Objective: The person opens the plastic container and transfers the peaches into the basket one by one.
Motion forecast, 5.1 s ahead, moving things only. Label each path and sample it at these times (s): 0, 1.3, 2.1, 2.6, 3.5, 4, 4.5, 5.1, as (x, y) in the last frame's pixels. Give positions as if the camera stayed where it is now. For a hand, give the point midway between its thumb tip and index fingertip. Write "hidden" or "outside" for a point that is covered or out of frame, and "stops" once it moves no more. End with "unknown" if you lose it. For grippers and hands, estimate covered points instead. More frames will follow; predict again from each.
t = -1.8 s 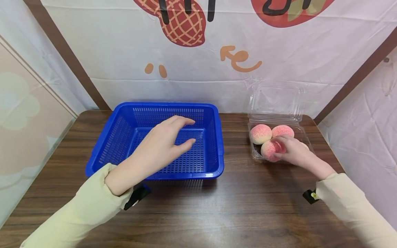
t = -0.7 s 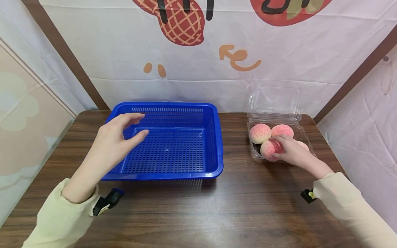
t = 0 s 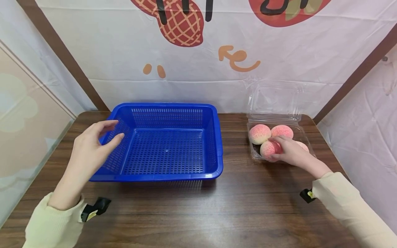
pink and cream peach: (270, 151) (270, 151) (270, 151) (271, 150) (272, 148) (274, 145) (274, 141) (274, 137)
left hand: (112, 128) (97, 136) stops
right hand: (261, 148) (260, 148) (260, 148) (261, 148) (263, 145) (264, 142) (265, 138) (265, 133)

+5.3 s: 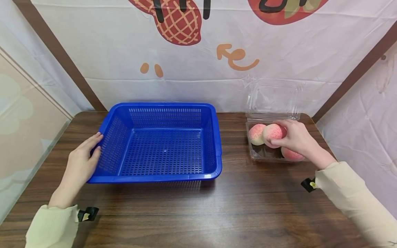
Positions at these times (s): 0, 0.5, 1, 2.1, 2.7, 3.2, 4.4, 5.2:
pink and cream peach: (273, 136) (271, 133) (268, 130) (255, 126) (248, 126) (241, 126) (222, 123) (209, 121)
right hand: (264, 132) (262, 129) (258, 126) (245, 124) (238, 124) (231, 124) (211, 122) (198, 119)

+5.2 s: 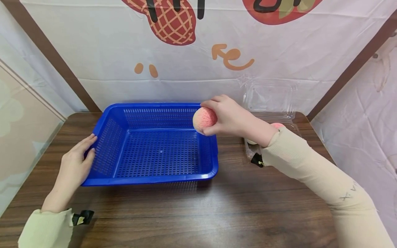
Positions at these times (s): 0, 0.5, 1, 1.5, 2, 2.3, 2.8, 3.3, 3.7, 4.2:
pink and cream peach: (205, 121) (194, 120) (185, 118) (176, 117) (167, 115) (162, 115) (153, 117) (146, 118) (143, 119) (144, 121)
right hand: (194, 119) (183, 118) (175, 117) (165, 115) (156, 114) (151, 114) (142, 116) (134, 116) stops

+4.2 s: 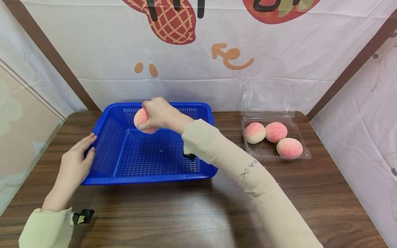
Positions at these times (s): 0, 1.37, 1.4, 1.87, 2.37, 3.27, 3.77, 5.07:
pink and cream peach: (145, 121) (153, 135) (153, 136) (150, 140) stops
right hand: (133, 118) (141, 135) (141, 135) (140, 137) (140, 130) (145, 119) (154, 115) (187, 109)

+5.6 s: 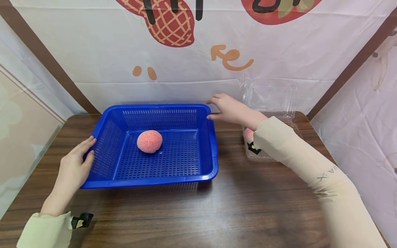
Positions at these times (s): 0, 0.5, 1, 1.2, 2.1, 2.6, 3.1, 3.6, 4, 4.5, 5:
pink and cream peach: (249, 135) (249, 135) (249, 135) (249, 135) (249, 135) (249, 135) (255, 135) (254, 135) (253, 137) (253, 136) (257, 131)
right hand: (199, 111) (213, 111) (223, 112) (227, 113) (238, 119) (241, 122) (243, 128) (242, 133) (240, 138) (240, 137) (245, 131)

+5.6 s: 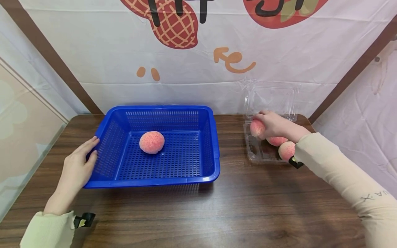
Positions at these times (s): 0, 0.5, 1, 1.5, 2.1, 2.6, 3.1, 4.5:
pink and cream peach: (259, 128) (257, 126) (253, 123) (247, 120) (242, 117) (234, 116) (227, 115) (207, 114)
right hand: (247, 128) (245, 125) (241, 123) (235, 120) (230, 118) (223, 117) (215, 116) (195, 117)

